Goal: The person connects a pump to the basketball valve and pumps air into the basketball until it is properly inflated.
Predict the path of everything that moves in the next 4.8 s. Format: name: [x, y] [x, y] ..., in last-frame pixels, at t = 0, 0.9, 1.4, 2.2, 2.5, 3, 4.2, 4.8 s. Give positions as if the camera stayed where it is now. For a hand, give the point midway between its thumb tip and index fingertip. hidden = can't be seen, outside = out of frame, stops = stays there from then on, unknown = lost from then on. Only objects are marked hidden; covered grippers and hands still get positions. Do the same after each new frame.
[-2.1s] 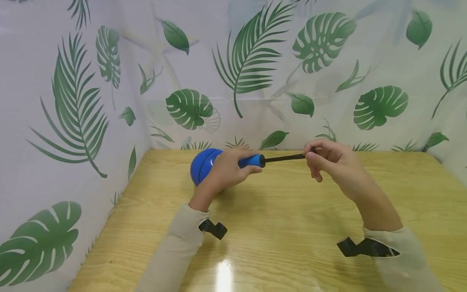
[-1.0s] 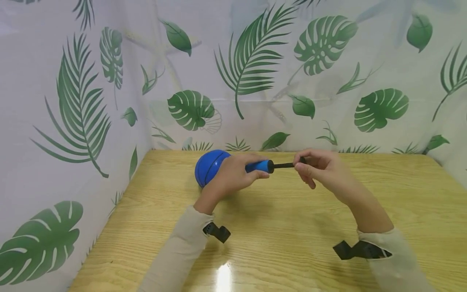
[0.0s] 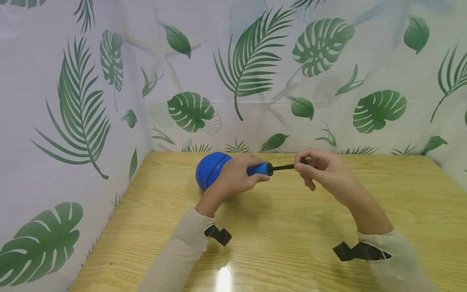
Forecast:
blue hand pump: [257, 170] [264, 173] [251, 164] [265, 175] stops
left hand: [274, 167] [280, 173] [268, 163] [281, 174] [281, 175] [278, 171] [280, 172] [281, 175]
right hand: [297, 166] [285, 174] [308, 161] [288, 175] [286, 175] [290, 172] [284, 173] [277, 170]

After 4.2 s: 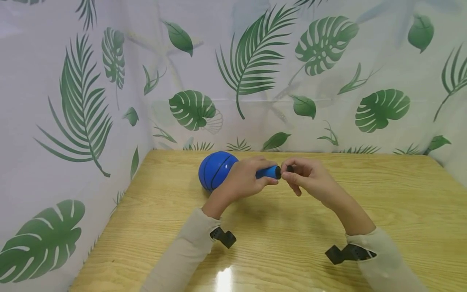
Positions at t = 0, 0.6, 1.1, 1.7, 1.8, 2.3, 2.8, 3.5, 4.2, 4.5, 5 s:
small blue basketball: [218, 172] [219, 173] [220, 174] [226, 177] [226, 177] [233, 180] stops
blue hand pump: [265, 172] [267, 175] [266, 178] [268, 183] [268, 185] [273, 197] [277, 198] [276, 198] [276, 203] stops
left hand: [281, 171] [283, 174] [267, 162] [243, 170] [243, 171] [253, 179] stops
right hand: [286, 172] [279, 169] [277, 178] [279, 187] [278, 188] [278, 199] [281, 200] [283, 199] [284, 207] stops

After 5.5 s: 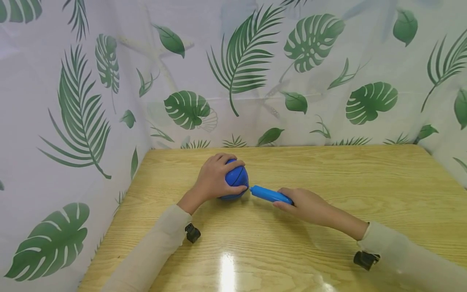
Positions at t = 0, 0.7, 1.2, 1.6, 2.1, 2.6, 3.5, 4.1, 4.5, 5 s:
blue hand pump: [273, 195] [275, 196] [278, 197] [291, 202] [309, 177] [311, 164] [316, 169] [318, 174] stops
right hand: [279, 198] [280, 198] [282, 199] [292, 201] [310, 179] [312, 168] [319, 172] [321, 178] stops

